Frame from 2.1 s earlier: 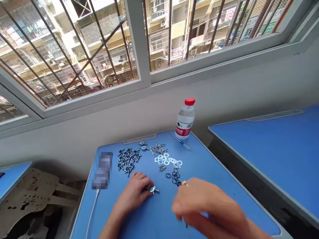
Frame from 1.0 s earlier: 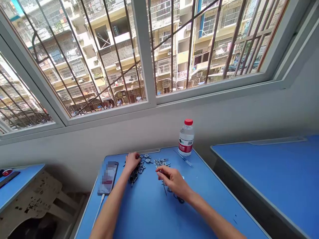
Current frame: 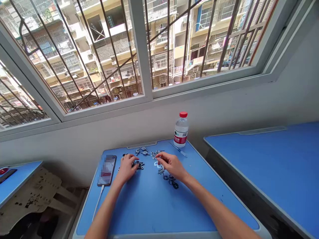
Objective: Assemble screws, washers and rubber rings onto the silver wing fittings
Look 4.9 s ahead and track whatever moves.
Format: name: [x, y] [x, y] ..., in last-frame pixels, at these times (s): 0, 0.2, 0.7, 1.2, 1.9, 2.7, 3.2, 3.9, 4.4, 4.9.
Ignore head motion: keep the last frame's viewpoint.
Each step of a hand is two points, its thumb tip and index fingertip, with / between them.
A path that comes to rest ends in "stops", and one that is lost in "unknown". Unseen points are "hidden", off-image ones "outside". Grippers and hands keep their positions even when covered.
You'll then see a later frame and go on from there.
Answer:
silver wing fitting: [137, 165] [139, 166] [147, 176] [149, 181] [151, 181] stops
left hand: [137, 164]/[139, 161] [136, 166]/[141, 164] [143, 176]/[149, 174] [149, 184]/[152, 181] stops
right hand: [157, 158]/[156, 160] [158, 157]/[157, 158] [158, 156]/[157, 157] [165, 149]/[164, 152] [172, 162]/[171, 163] [176, 170]/[173, 167] [176, 170]/[175, 167] [175, 166]/[174, 169] [170, 157]/[168, 157] [169, 155]/[166, 157]

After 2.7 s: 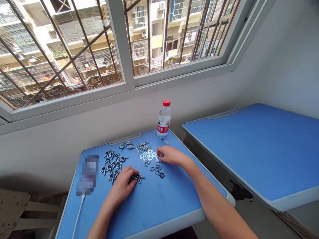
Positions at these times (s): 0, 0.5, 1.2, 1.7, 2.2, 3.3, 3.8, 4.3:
right hand: [161, 160]/[158, 158] [161, 160]/[159, 158] [159, 156]/[159, 160] [155, 148]/[153, 149] [153, 147]/[150, 148] [142, 171]/[137, 176] [143, 171]/[137, 175] [142, 172]/[138, 172]

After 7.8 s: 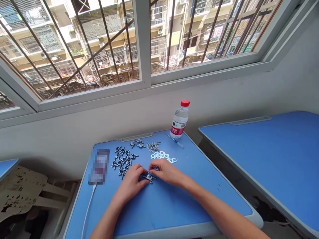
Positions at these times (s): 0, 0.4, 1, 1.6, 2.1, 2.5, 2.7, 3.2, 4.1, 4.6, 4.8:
thin silver screw: hidden hidden hidden hidden hidden hidden hidden hidden [153, 164] [145, 168] [143, 166]
left hand: [146, 180]/[148, 176] [147, 180]/[150, 176] [147, 179]/[151, 175] [146, 178]/[150, 176] [142, 168]/[142, 175] [143, 168]/[139, 176] [143, 168]/[139, 176] [142, 168]/[139, 176] [144, 166]/[145, 170] [146, 169]/[143, 168] [143, 165]/[141, 164]
right hand: [152, 171]/[149, 174] [153, 170]/[152, 174] [156, 171]/[152, 175] [158, 167]/[154, 170] [174, 152]/[171, 155] [167, 152]/[164, 153] [166, 151]/[163, 152] [167, 157]/[165, 153] [152, 162]/[153, 164] [148, 168]/[146, 171] [148, 168]/[147, 170]

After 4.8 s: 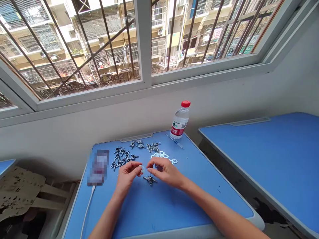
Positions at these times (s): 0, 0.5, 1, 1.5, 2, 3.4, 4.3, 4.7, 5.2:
thin silver screw: [143, 167] [147, 168] [151, 171] [151, 175] hidden [152, 177] stops
left hand: [144, 167]/[142, 165] [146, 170]/[144, 168] [149, 182]/[150, 166] [150, 181]/[152, 178] stops
right hand: [148, 169]/[148, 172] [152, 168]/[152, 172] [158, 170]/[156, 174] [158, 176]/[153, 179] [159, 181]/[158, 183] [159, 183]/[159, 185] [169, 158]/[168, 161] [173, 155]/[170, 159] [166, 162]/[163, 166]

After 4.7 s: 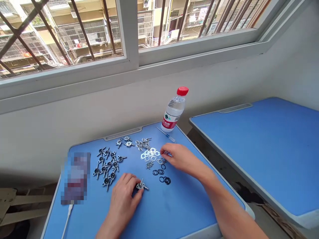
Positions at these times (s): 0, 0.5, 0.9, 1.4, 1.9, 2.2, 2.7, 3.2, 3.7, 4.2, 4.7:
small screwdriver: hidden hidden hidden hidden hidden hidden [148, 185] [149, 188] [147, 175] [147, 181] [145, 182]
right hand: [165, 154]/[162, 158] [157, 162]/[154, 167] [155, 169]/[150, 173] [154, 184]/[150, 191] [153, 184]/[148, 193] [156, 179]/[149, 187] [154, 180]/[148, 185] [153, 183]/[149, 190] [146, 177]/[143, 183] [142, 177]/[146, 190] [141, 182]/[143, 192]

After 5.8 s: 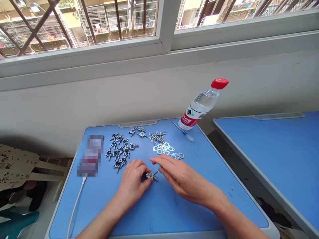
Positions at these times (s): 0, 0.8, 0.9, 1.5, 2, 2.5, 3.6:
left hand: [149, 178]/[150, 176] [149, 178]/[150, 176] [149, 178]/[150, 176] [149, 178]/[150, 176] [149, 178]/[150, 176] [149, 178]/[149, 176] [140, 185]/[142, 189]
right hand: [161, 168]/[148, 163] [157, 169]/[151, 170] [158, 169]/[151, 168] [156, 168]/[149, 165] [160, 168]/[149, 166] [161, 168]/[148, 165] [165, 152]/[158, 152]

